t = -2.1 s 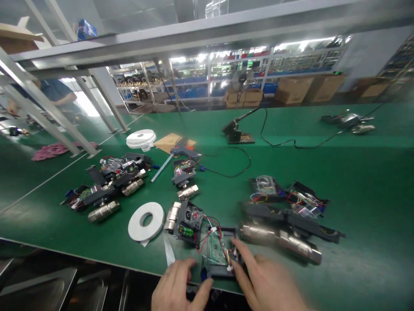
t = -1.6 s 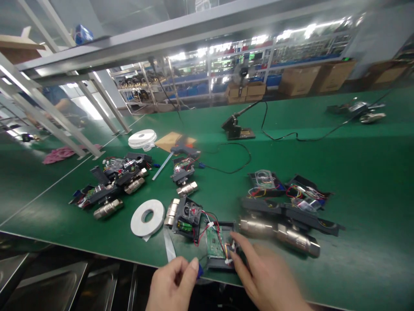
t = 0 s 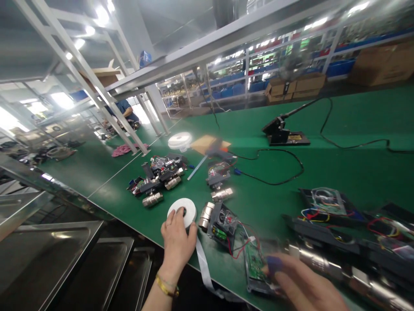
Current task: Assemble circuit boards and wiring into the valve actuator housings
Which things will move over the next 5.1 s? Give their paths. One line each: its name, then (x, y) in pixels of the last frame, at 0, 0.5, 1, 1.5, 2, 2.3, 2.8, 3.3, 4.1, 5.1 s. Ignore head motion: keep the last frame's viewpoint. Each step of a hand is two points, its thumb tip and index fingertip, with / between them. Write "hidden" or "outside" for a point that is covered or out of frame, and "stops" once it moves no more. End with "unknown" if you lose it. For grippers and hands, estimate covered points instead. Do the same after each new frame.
white tape roll: (182, 213) (181, 218) (184, 226) (246, 237) (247, 237) (248, 239) (174, 216) (183, 214) stops
open valve actuator with wired circuit board: (234, 238) (234, 238) (234, 238) (234, 238) (234, 238) (234, 238) (234, 238) (234, 238) (236, 240) (232, 228)
small blue battery pack: (266, 269) (277, 261) (282, 263) (277, 262) (272, 263) (271, 259) (278, 249) (275, 269) (261, 284) (244, 247)
left hand: (189, 223)/(184, 210) (181, 234)/(184, 218) (190, 240)/(189, 225) (258, 261)/(258, 239) (254, 262)/(258, 238) (257, 264)/(259, 238) (188, 225)/(174, 210) (270, 308)/(255, 265) (260, 281)/(259, 262) (221, 237)/(232, 216)

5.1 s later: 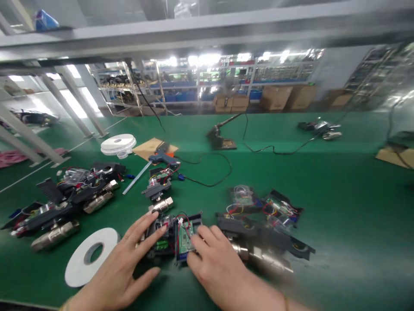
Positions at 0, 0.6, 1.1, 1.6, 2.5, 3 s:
open valve actuator with wired circuit board: (175, 238) (191, 217) (198, 211) (206, 205) stops
small blue battery pack: (183, 257) (215, 201) stops
left hand: (152, 260)/(164, 231) (193, 226)/(195, 208) unknown
right hand: (188, 259)/(192, 262) (202, 199)/(205, 194) (250, 201)/(240, 187) (248, 195)/(242, 186) (256, 211)/(240, 191) (249, 200)/(240, 178)

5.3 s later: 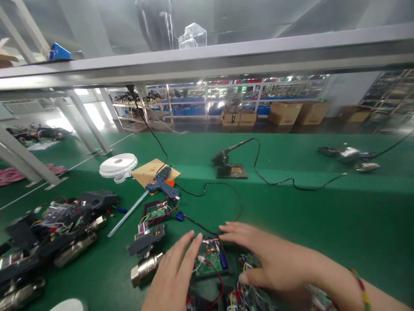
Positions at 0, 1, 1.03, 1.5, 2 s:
open valve actuator with wired circuit board: (207, 276) (204, 268) (204, 267) (204, 269) (203, 271)
right hand: (247, 285)/(222, 237) (217, 281)/(216, 258) stops

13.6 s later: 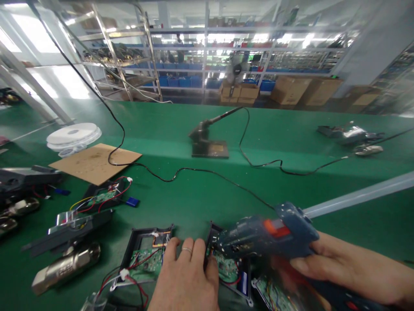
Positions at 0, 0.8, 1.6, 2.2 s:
blue hot glue gun: (279, 238) (281, 240) (288, 243) (323, 259)
left hand: (214, 277)/(212, 260) (211, 277)/(212, 261) (208, 279)/(212, 260) (213, 288)/(212, 265)
right hand: (289, 261)/(293, 280) (287, 263)/(294, 284) (297, 271)/(310, 300) (345, 289)/outside

